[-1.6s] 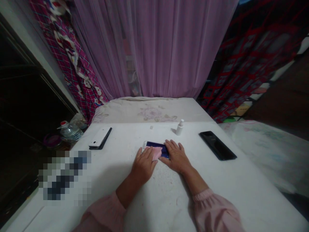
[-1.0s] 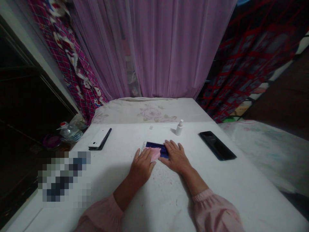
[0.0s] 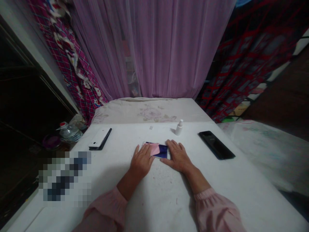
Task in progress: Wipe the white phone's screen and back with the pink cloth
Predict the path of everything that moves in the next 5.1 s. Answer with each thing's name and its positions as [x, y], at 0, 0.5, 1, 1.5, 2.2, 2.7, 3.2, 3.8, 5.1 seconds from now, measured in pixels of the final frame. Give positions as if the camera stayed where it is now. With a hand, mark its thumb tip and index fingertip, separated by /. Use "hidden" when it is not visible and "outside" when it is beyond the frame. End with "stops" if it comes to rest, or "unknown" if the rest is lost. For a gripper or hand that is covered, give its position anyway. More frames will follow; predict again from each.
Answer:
pink cloth: [154, 149] [158, 153] [159, 153] [160, 148] [160, 149] [150, 150] [159, 151] [164, 150] [158, 149]
left hand: [153, 156]/[153, 146] [158, 161]/[158, 150] [158, 162]/[158, 151] [159, 155]/[159, 145] [160, 157]/[159, 146] [149, 157]/[148, 146] [159, 158]/[159, 148] [162, 155]/[164, 146] [158, 154]/[157, 146]

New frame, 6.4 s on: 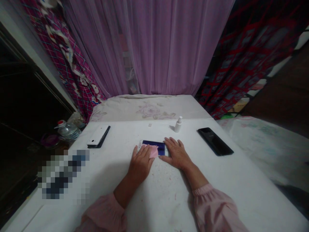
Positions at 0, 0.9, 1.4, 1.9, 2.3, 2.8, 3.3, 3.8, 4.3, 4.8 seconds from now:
pink cloth: [153, 151] [160, 155] [160, 155] [164, 150] [164, 150] [163, 154] [163, 153] [163, 149] [158, 151] [153, 152]
left hand: [152, 157]/[152, 147] [159, 164]/[162, 153] [158, 162]/[162, 153] [164, 154]/[167, 147] [162, 155]/[167, 149] [160, 158]/[166, 152] [160, 161]/[165, 154] [161, 154]/[165, 148] [156, 155]/[159, 148] [150, 158]/[154, 151]

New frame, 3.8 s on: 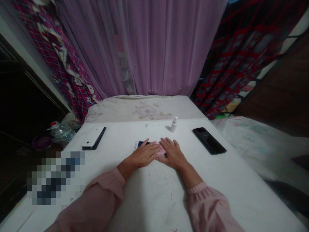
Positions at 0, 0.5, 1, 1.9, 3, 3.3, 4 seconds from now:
pink cloth: [160, 150] [154, 151] [150, 153] [157, 157] [156, 157] [160, 151] [154, 160]
white phone with blue screen: [149, 148] [149, 149] [148, 150] [148, 150] [147, 149] [147, 149] [142, 154]
left hand: [157, 154]/[162, 149] [152, 155]/[156, 148] [147, 159]/[151, 152] [154, 164]/[159, 154] [156, 163]/[159, 152] [157, 156]/[160, 147] [154, 166]/[157, 155]
right hand: [155, 157]/[158, 142] [156, 157]/[159, 142] [158, 157]/[158, 143] [162, 160]/[159, 144] [161, 155]/[158, 144] [162, 156]/[158, 144] [157, 156]/[156, 146]

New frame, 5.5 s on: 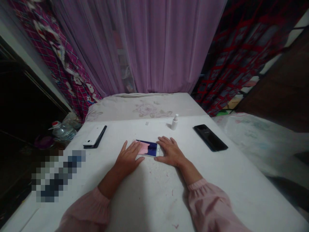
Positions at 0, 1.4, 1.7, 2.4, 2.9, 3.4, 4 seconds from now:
pink cloth: [143, 148] [146, 148] [139, 140] [143, 144] [142, 144] [141, 149] [139, 140]
left hand: [143, 156]/[142, 144] [142, 145]/[146, 145] [133, 141]/[137, 136] [138, 148]/[142, 146] [141, 145]/[143, 144] [141, 147]/[142, 148] [140, 141]/[140, 142]

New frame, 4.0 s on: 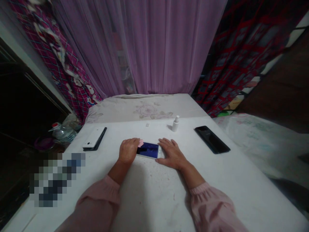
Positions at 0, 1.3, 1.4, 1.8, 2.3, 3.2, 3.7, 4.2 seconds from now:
pink cloth: [140, 142] [141, 143] [139, 142] [146, 144] [140, 142] [148, 143] stops
white phone with blue screen: [147, 150] [148, 150] [148, 150] [147, 149] [148, 150] [146, 149] [141, 155] [141, 155]
left hand: [141, 143]/[140, 144] [145, 152]/[146, 143] [144, 151]/[145, 142] [155, 155]/[154, 144] [146, 153]/[145, 142] [157, 156]/[155, 144] unknown
right hand: [156, 161]/[157, 144] [157, 161]/[157, 144] [157, 161]/[157, 144] [156, 160]/[157, 144] [157, 161]/[157, 144] [158, 156]/[155, 144] [137, 171]/[130, 163] [154, 161]/[146, 157]

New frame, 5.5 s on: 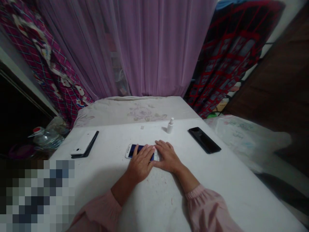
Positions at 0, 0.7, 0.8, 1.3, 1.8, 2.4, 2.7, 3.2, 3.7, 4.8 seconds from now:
pink cloth: [151, 148] [152, 153] [153, 155] [155, 156] [153, 151] [150, 154] [149, 154] [150, 158] [136, 145] [151, 150]
left hand: [155, 162]/[156, 150] [156, 168]/[156, 155] [156, 170]/[157, 157] [158, 169]/[159, 156] [156, 165]/[158, 153] [150, 167]/[154, 156] [148, 166]/[153, 156] [148, 169]/[154, 158] [139, 155]/[141, 145] [154, 164]/[156, 153]

